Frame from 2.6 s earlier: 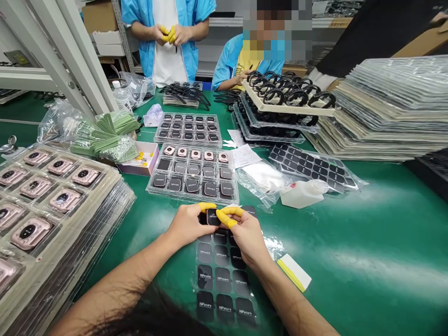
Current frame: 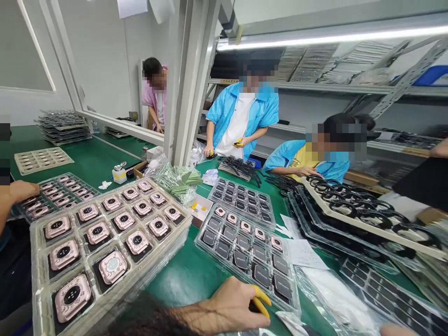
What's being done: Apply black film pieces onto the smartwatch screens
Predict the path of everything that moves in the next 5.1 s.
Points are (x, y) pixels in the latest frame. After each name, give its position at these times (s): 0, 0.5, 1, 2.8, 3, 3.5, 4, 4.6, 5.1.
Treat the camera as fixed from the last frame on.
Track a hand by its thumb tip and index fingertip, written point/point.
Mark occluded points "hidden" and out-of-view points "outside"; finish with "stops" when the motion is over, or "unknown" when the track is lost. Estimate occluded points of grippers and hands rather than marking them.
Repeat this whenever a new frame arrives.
pink smartwatch body: (255, 306) (250, 302) (249, 303) (281, 261) stops
pink smartwatch body: (277, 244) (277, 244) (277, 244) (266, 315) (264, 311) (262, 302) (263, 304) (262, 309) (273, 313)
small white wiping cloth: (290, 323) (290, 323) (290, 323) (290, 323) (290, 323) (290, 323) (298, 316) (267, 308) (326, 328)
left hand: (272, 326)/(275, 308) (266, 322)/(278, 310) (269, 329)/(276, 311) outside/(271, 296) outside/(275, 303) (272, 326)/(271, 295) (276, 331)/(269, 296) (273, 335)/(272, 304) outside/(280, 304)

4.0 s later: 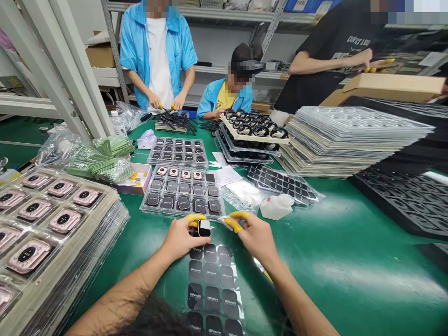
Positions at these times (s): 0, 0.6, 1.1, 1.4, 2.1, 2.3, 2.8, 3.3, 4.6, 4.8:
pink smartwatch body: (204, 228) (204, 231) (208, 230) (211, 240) (213, 246) (214, 247) (216, 250) (216, 245) (211, 238) (212, 240)
clear sheet of black films: (214, 289) (214, 289) (214, 289) (214, 289) (222, 283) (224, 283) (227, 286) (216, 279) (213, 272) (213, 272)
small white wiping cloth: (225, 221) (204, 230) (237, 220) stops
black film piece: hidden hidden hidden hidden (216, 226) (216, 226) (215, 226) (224, 222) (211, 238) (212, 240)
left hand: (211, 241)/(206, 220) (210, 244)/(209, 224) (217, 244)/(211, 222) (215, 249)/(214, 234) (216, 260)/(216, 236) (217, 265)/(219, 236) (222, 267)/(222, 239) (220, 261)/(218, 237) (214, 251)/(214, 229) (218, 256)/(215, 233)
right hand: (227, 219)/(227, 217) (211, 227)/(208, 228) (220, 230)/(217, 214) (214, 231)/(212, 221) (218, 224)/(219, 229) (215, 225)/(216, 230) (221, 227)/(219, 228) (230, 222)/(232, 225) (211, 234)/(219, 226) (208, 234)/(214, 221)

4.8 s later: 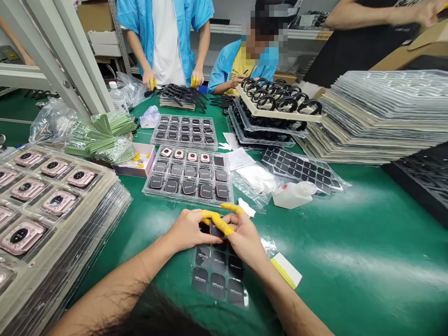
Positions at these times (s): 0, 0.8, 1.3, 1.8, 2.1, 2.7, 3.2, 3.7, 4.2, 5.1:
pink smartwatch body: (217, 227) (219, 160) stops
pink smartwatch body: (205, 158) (205, 158) (210, 168) (221, 190) (222, 189) (222, 190) (217, 221) (213, 222) stops
small white wiping cloth: (246, 207) (246, 207) (246, 207) (246, 207) (246, 207) (246, 207) (246, 207) (246, 207) (245, 209) (211, 224)
black film piece: (217, 227) hidden hidden (220, 161) stops
left hand: (222, 242)/(221, 220) (215, 229)/(220, 217) (221, 231)/(218, 210) (218, 226)/(215, 213) (217, 226)/(216, 214) (214, 224)/(217, 213) (221, 237)/(217, 208) (222, 238)/(219, 213) (220, 235)/(217, 212) (217, 233)/(218, 212)
right hand: (213, 221)/(220, 207) (215, 157)/(214, 156) (204, 164)/(212, 168) (245, 198)/(244, 196) (220, 193)/(219, 189) (217, 195)/(217, 188) (216, 224)/(224, 215) unknown

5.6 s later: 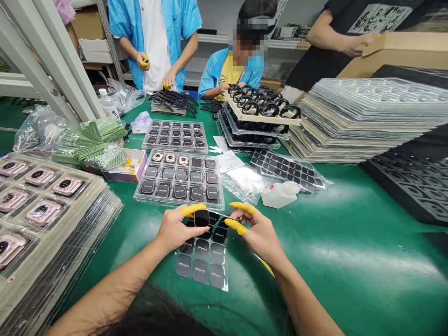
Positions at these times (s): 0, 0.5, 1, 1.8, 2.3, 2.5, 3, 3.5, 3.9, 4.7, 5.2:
pink smartwatch body: (202, 218) (199, 215) (207, 229) (207, 228) (207, 227) (207, 230) (197, 162) stops
pink smartwatch body: (183, 160) (183, 160) (183, 160) (183, 160) (183, 160) (183, 160) (183, 160) (180, 161) (206, 225) (205, 223) (205, 221)
clear sheet of black films: (204, 248) (209, 266) stops
small white wiping cloth: (223, 219) (244, 212) (244, 212) (244, 212) (244, 212) (244, 212) (244, 212) (244, 212) (244, 212) (244, 212) (243, 205)
black film piece: hidden (259, 221) (207, 228) (207, 227) (208, 227) (208, 230) (203, 200) (200, 177) (197, 162) stops
left hand: (208, 227)/(204, 208) (207, 228)/(203, 206) (208, 238)/(211, 216) (209, 238)/(212, 218) (212, 241)/(212, 222) (211, 242)/(212, 223) (205, 231)/(216, 223) (207, 231)/(214, 221) (213, 240)/(206, 207) (210, 235)/(207, 214) (210, 237)/(207, 212)
right hand: (225, 217)/(228, 208) (248, 215)/(248, 220) (207, 225)/(214, 223) (207, 222)/(214, 221) (205, 219)/(210, 210) (201, 224)/(207, 214) (196, 157)/(197, 158) (170, 162)/(182, 161) (203, 223)/(208, 216) (245, 227)/(247, 224) (243, 207)/(243, 209)

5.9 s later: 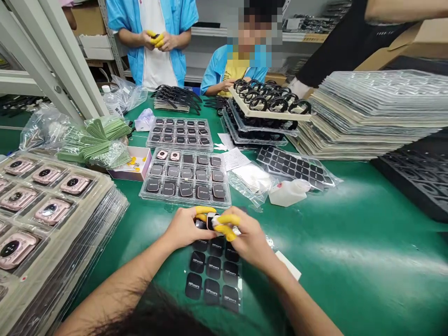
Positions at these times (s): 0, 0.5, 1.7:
clear sheet of black films: (214, 266) (214, 266) (226, 254)
right hand: (221, 219)/(219, 224) (217, 217)/(213, 218) (224, 214)/(224, 214)

